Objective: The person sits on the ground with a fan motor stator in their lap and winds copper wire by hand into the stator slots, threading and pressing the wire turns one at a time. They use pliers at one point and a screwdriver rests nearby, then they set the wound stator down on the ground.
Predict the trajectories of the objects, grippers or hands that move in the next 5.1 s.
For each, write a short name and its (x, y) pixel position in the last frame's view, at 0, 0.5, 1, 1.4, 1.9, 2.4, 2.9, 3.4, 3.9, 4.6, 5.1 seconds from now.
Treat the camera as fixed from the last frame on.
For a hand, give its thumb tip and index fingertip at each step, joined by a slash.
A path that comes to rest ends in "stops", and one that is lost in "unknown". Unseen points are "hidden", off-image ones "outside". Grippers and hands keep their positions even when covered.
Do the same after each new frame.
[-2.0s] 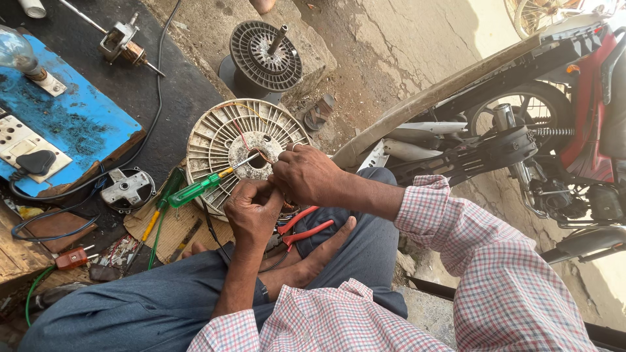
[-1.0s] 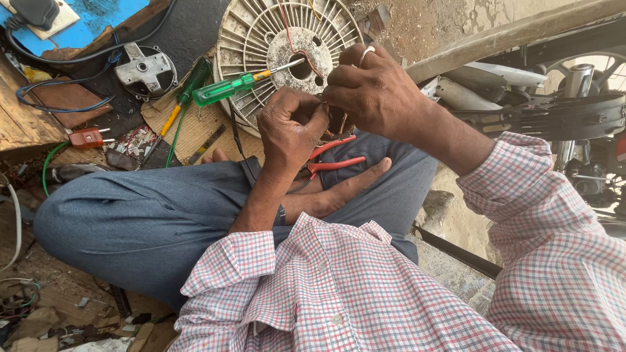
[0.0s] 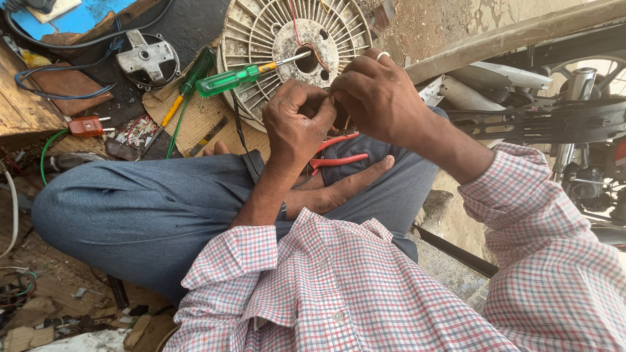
left hand: (334, 93)/(329, 93) (334, 96)/(328, 95) (329, 99)/(330, 93) (327, 99)/(322, 76) (330, 95)/(321, 70) (325, 103)/(320, 73) (318, 110)/(319, 99) (317, 106)/(322, 95) (316, 106)/(322, 97) (317, 112)/(318, 99) (309, 110)/(313, 97)

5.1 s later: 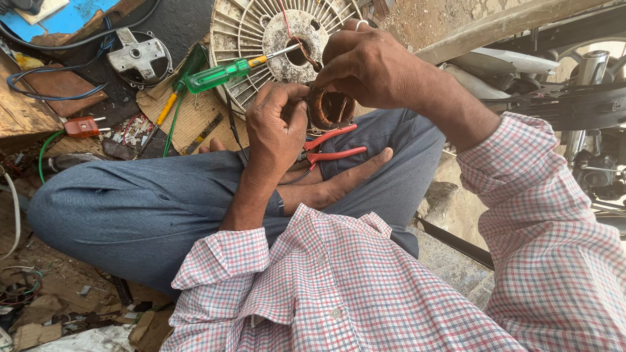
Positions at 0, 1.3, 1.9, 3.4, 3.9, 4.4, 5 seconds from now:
left hand: (301, 104)/(304, 91) (302, 107)/(300, 83) (293, 109)/(287, 77) (318, 51)/outside unknown
right hand: (327, 92)/(315, 85) (318, 99)/(314, 87) (371, 69)/(369, 54) (383, 60)/(383, 55) (376, 53)/(377, 48) (399, 51)/(402, 41) (296, 210)/(291, 207)

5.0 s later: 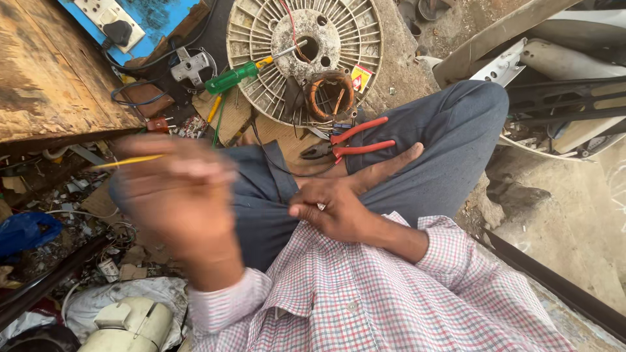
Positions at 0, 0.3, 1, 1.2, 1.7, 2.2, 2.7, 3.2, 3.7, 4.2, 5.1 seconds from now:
short yellow wire: (132, 160) (299, 154) (342, 193) (303, 179) (328, 72) (335, 79) (332, 75) (324, 74) (343, 81) (344, 86) (348, 85)
left hand: (182, 157)/(173, 152) (280, 159)/(281, 145) (337, 197)/(333, 188) (301, 185)/(294, 183) (316, 80)/(317, 66) (324, 82)/(325, 72) (323, 81)/(321, 76) (315, 76)/(312, 72) (335, 84)/(333, 82) (340, 85)/(336, 82) (343, 87)/(338, 85)
right hand: (296, 211)/(295, 208) (309, 194)/(313, 155) (351, 199)/(357, 193) (373, 166)/(377, 169) (345, 102)/(360, 75) (350, 99)/(358, 87) (353, 97)/(363, 79) (342, 93)/(346, 74) (350, 89)/(354, 73) (358, 87)/(363, 85) (355, 80)/(354, 82)

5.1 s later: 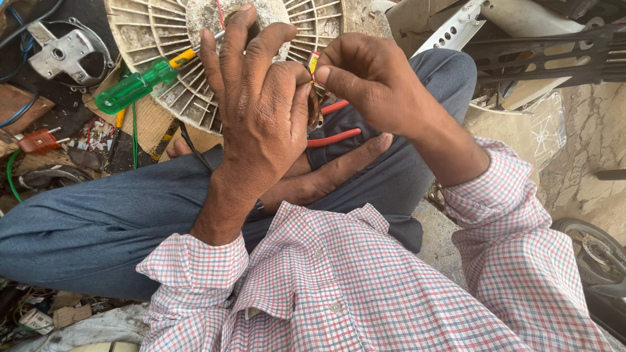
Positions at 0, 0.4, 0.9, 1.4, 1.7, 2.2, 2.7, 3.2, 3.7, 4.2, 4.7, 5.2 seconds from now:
right hand: (322, 74)/(320, 74) (330, 90)/(324, 68) (321, 74)/(322, 85) (329, 86)/(323, 69) (328, 83)/(335, 75) (332, 90)/(324, 70) (337, 65)/(336, 63) (327, 79)/(325, 86) (336, 91)/(343, 69) (325, 70)/(333, 75) (340, 63)/(340, 57) (336, 80)/(326, 67)

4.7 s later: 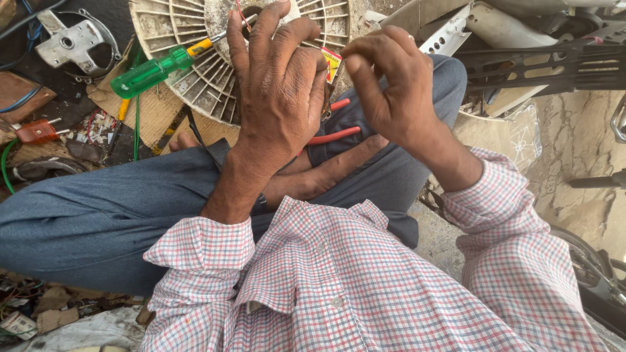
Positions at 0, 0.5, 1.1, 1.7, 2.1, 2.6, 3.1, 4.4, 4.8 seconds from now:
short yellow wire: (329, 65) (329, 67) (328, 63) (327, 65) (324, 65) (322, 70) (296, 73) stops
left hand: (324, 71)/(316, 66) (321, 73)/(316, 66) (322, 72)/(317, 65) (324, 69)/(318, 68) (314, 69)/(313, 69) (314, 72)/(309, 73) (262, 58)/(243, 29) (285, 130)/(277, 121) (285, 140)/(281, 131)
right hand: (350, 56)/(349, 50) (344, 74)/(336, 59) (335, 65)/(339, 57) (335, 72)/(331, 67) (334, 71)/(329, 62) (323, 74)/(331, 60) (372, 63)/(380, 48) (329, 135)/(342, 119) (308, 134)/(317, 121)

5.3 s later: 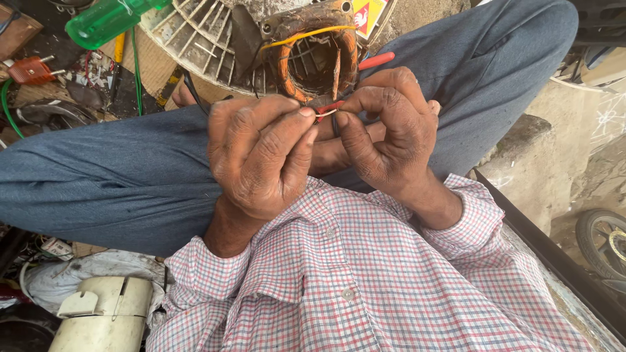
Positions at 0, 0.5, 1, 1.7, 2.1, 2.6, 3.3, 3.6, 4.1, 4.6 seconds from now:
motor stator with copper windings: (313, 57) (313, 57) (312, 52) (310, 49) (323, 47) (320, 43) stops
left hand: (319, 124)/(309, 108) (338, 83)/(318, 27) (330, 73)/(309, 20) (325, 96)/(350, 69) (347, 115)/(359, 73) (350, 115)/(355, 79) (336, 97)/(348, 80) (343, 109)/(353, 86) (339, 99)/(348, 83) (337, 99)/(350, 81)
right hand: (338, 114)/(349, 105) (333, 124)/(347, 104) (327, 133)/(342, 116) (345, 120)/(353, 109) (351, 119)/(353, 83) (389, 90)/(345, 103) (357, 105)/(341, 104) (354, 106)/(345, 99) (354, 114)/(357, 92) (358, 98)/(354, 91)

